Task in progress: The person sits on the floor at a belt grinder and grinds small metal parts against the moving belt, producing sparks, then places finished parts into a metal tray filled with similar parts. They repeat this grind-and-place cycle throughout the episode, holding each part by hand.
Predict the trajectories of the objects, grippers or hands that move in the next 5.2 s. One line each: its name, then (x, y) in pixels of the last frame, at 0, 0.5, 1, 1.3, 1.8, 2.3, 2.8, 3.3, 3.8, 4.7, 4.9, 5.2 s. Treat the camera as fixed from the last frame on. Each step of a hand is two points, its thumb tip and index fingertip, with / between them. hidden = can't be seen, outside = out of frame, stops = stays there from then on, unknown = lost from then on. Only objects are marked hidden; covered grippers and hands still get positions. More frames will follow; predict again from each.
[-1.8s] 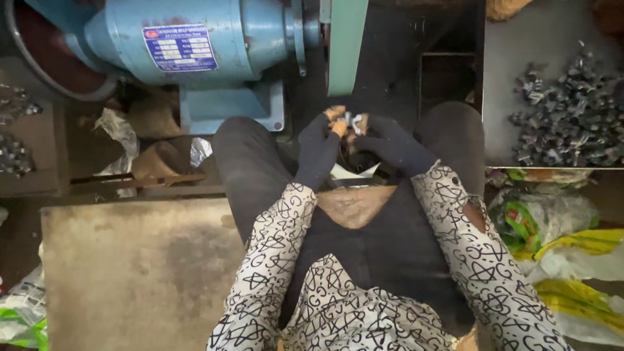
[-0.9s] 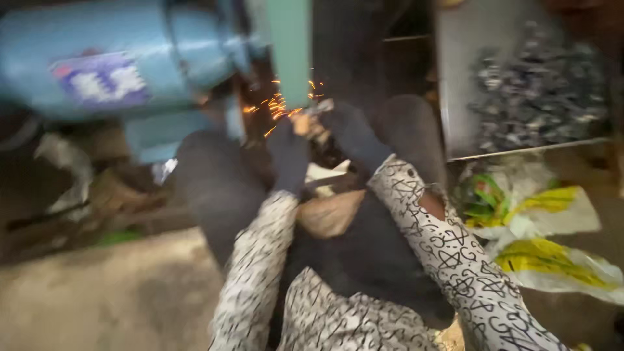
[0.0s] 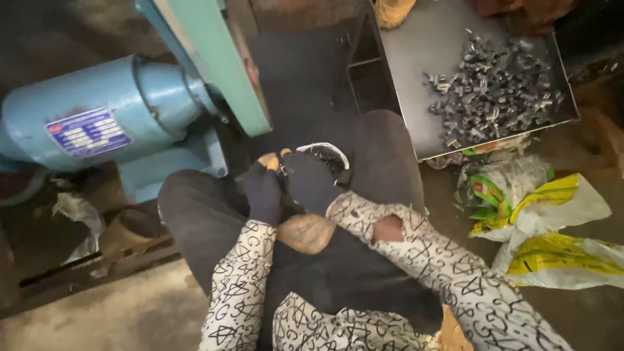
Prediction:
small metal part: (282, 168) (274, 141) (281, 143) (284, 136) (283, 146) (286, 137) (291, 152) (283, 136) (291, 137) hidden hidden hidden
small metal part: hidden hidden hidden hidden hidden hidden hidden hidden hidden hidden (281, 160) (277, 139)
left hand: (276, 156)/(278, 150) (272, 150)/(275, 144) (276, 152)/(279, 146) (282, 146)/(287, 146) (279, 152)/(284, 145) (277, 144)/(281, 138) (284, 151)/(284, 142) (274, 143)/(274, 146) (284, 147)/(286, 146) (277, 158)/(276, 150) (271, 158)/(268, 148) (272, 148)/(276, 144)
right hand: (282, 171)/(283, 159) (279, 153)/(272, 156) (286, 154)/(288, 157) (288, 139)/(282, 143) (289, 154)/(286, 151) (292, 138)/(293, 140) (299, 154)/(293, 140) (283, 142)/(285, 146) (301, 139)/(299, 135) (281, 168)/(288, 164) (286, 164)/(286, 172) (281, 149)/(277, 152)

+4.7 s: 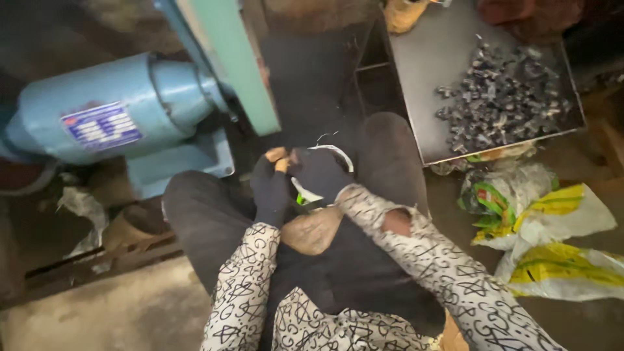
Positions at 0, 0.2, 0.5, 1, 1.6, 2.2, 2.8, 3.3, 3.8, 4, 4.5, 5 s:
small metal part: hidden (287, 160) (284, 139) (288, 142) (287, 147) (293, 138) (295, 154) (289, 137) (301, 139) hidden hidden hidden
small metal part: hidden hidden hidden hidden hidden hidden hidden hidden hidden hidden (289, 162) (281, 139)
left hand: (283, 159)/(283, 150) (277, 158)/(275, 148) (279, 148)/(283, 144) (284, 150)/(284, 145) (285, 150)/(287, 140) (285, 147)/(290, 146) (285, 155)/(283, 146) (280, 142)/(279, 145) (297, 156)/(297, 155) (318, 179)/(311, 171) (281, 151)/(287, 144) (278, 149)/(283, 142)
right hand: (287, 168)/(294, 165) (292, 165)/(292, 172) (288, 150)/(284, 152) (294, 152)/(291, 151) (298, 154)/(297, 150) (300, 140)/(303, 139) (300, 165)/(291, 155) (292, 143)/(291, 144) (323, 134)/(319, 125) (425, 89)/(429, 82) (296, 165)/(305, 159) (289, 153)/(281, 151)

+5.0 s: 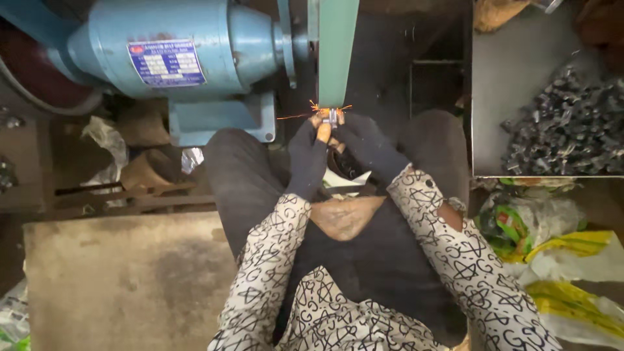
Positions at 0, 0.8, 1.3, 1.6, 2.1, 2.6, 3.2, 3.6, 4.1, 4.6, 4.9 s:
small metal part: (331, 117) (341, 116) (336, 127) (337, 115) (349, 131) (336, 116) (348, 118) hidden hidden hidden hidden
small metal part: hidden hidden hidden hidden hidden hidden hidden hidden (322, 138) (333, 118) (334, 123)
left hand: (325, 127)/(330, 120) (336, 127)/(338, 126) (331, 130)/(338, 123) (327, 119)/(331, 124) (338, 127)/(343, 121) (324, 121)/(325, 121) (335, 132)/(334, 129) (359, 164)/(354, 154) (319, 123)/(328, 119) (326, 124)/(326, 121) (329, 130)/(332, 124)
right hand: (337, 133)/(328, 129) (346, 126)/(341, 126) (343, 136)/(339, 137) (341, 119)/(344, 117) (361, 130)/(358, 120) (339, 122)/(333, 122) (369, 126)/(367, 112) (496, 98)/(501, 94) (344, 141)/(341, 141) (335, 129)/(334, 131) (340, 135)/(338, 135)

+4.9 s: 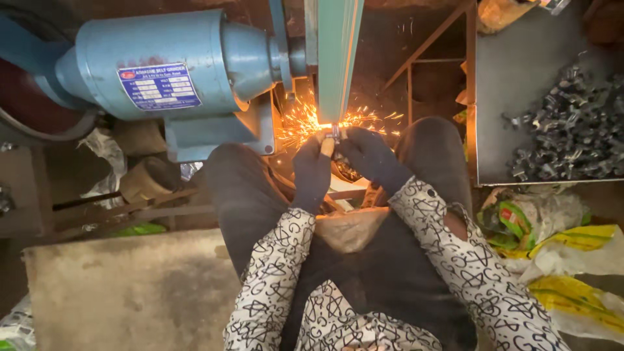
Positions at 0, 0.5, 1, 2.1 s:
right hand: (341, 145)/(339, 144) (349, 137)/(341, 130) (341, 135)/(341, 131) (340, 137)/(334, 138)

